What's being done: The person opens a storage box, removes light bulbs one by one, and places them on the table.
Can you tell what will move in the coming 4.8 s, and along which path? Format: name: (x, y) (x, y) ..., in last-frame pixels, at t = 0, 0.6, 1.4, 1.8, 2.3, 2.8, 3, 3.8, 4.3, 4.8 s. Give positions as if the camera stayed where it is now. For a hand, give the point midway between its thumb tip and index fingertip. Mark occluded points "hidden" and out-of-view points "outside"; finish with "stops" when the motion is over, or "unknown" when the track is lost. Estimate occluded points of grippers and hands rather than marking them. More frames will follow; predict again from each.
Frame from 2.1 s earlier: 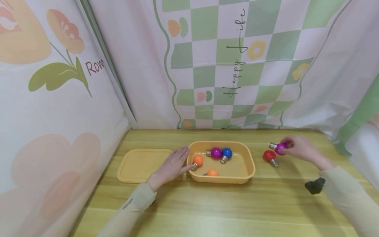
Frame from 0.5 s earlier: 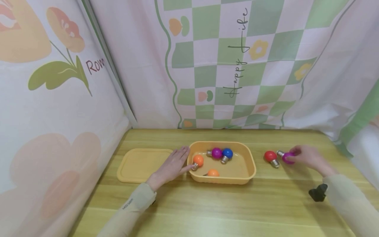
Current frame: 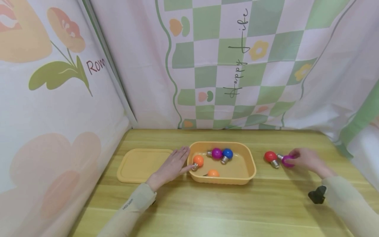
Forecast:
right hand: (295, 160) (296, 159) (297, 157) (295, 154) (285, 149) (270, 146) (266, 146) (249, 148) (241, 151) (238, 151)

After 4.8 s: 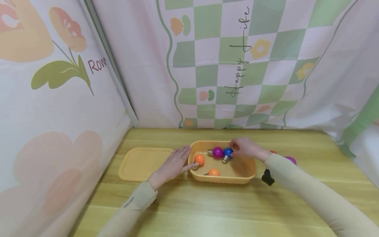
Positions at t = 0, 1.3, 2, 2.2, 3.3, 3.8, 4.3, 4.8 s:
blue light bulb: (227, 154) (227, 160) (227, 160) (228, 159) (246, 150) (257, 148) (269, 147) (280, 147)
right hand: (239, 151) (236, 159) (236, 159) (237, 159) (254, 152) (265, 149) (277, 148) (288, 149)

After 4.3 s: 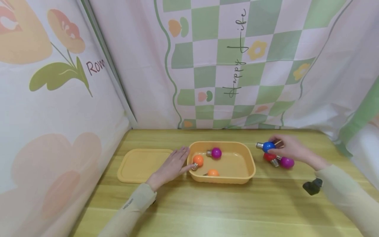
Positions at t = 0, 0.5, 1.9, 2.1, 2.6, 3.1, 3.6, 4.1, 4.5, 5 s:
blue light bulb: (267, 147) (278, 147) (298, 154) (299, 155) (298, 159) stops
right hand: (275, 148) (286, 148) (308, 154) (309, 156) stops

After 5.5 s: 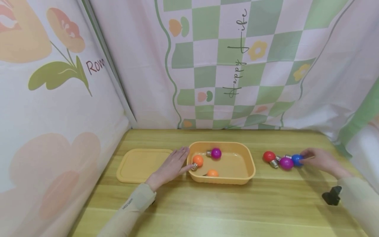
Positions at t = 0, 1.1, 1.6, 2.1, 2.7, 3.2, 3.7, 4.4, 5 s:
right hand: (308, 158) (307, 157) (306, 157) (305, 157) (307, 157) (306, 155) (305, 152) (292, 146) (269, 145)

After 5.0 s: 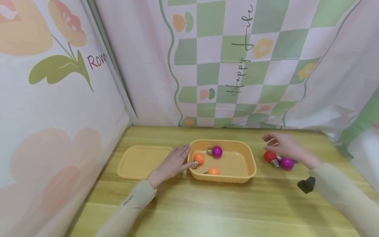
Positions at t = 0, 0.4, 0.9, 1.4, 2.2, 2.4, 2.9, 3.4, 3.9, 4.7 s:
purple light bulb: (216, 151) (216, 151) (216, 151) (216, 151) (216, 152) (216, 153) (215, 154) (215, 157) (216, 159) (223, 157)
right hand: (271, 144) (256, 146) (242, 147) (233, 149) (226, 151) (226, 154) (225, 154) (225, 157) (226, 158) (231, 158)

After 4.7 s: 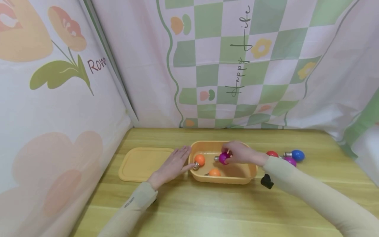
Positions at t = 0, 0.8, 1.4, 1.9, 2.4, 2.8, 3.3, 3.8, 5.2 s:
purple light bulb: (223, 158) (236, 153) (251, 145) (271, 141) (290, 141) (299, 144) (311, 148) (315, 154) (311, 159)
right hand: (232, 159) (245, 154) (260, 146) (280, 142) (298, 141) (308, 144) (320, 147) (326, 152) (325, 156)

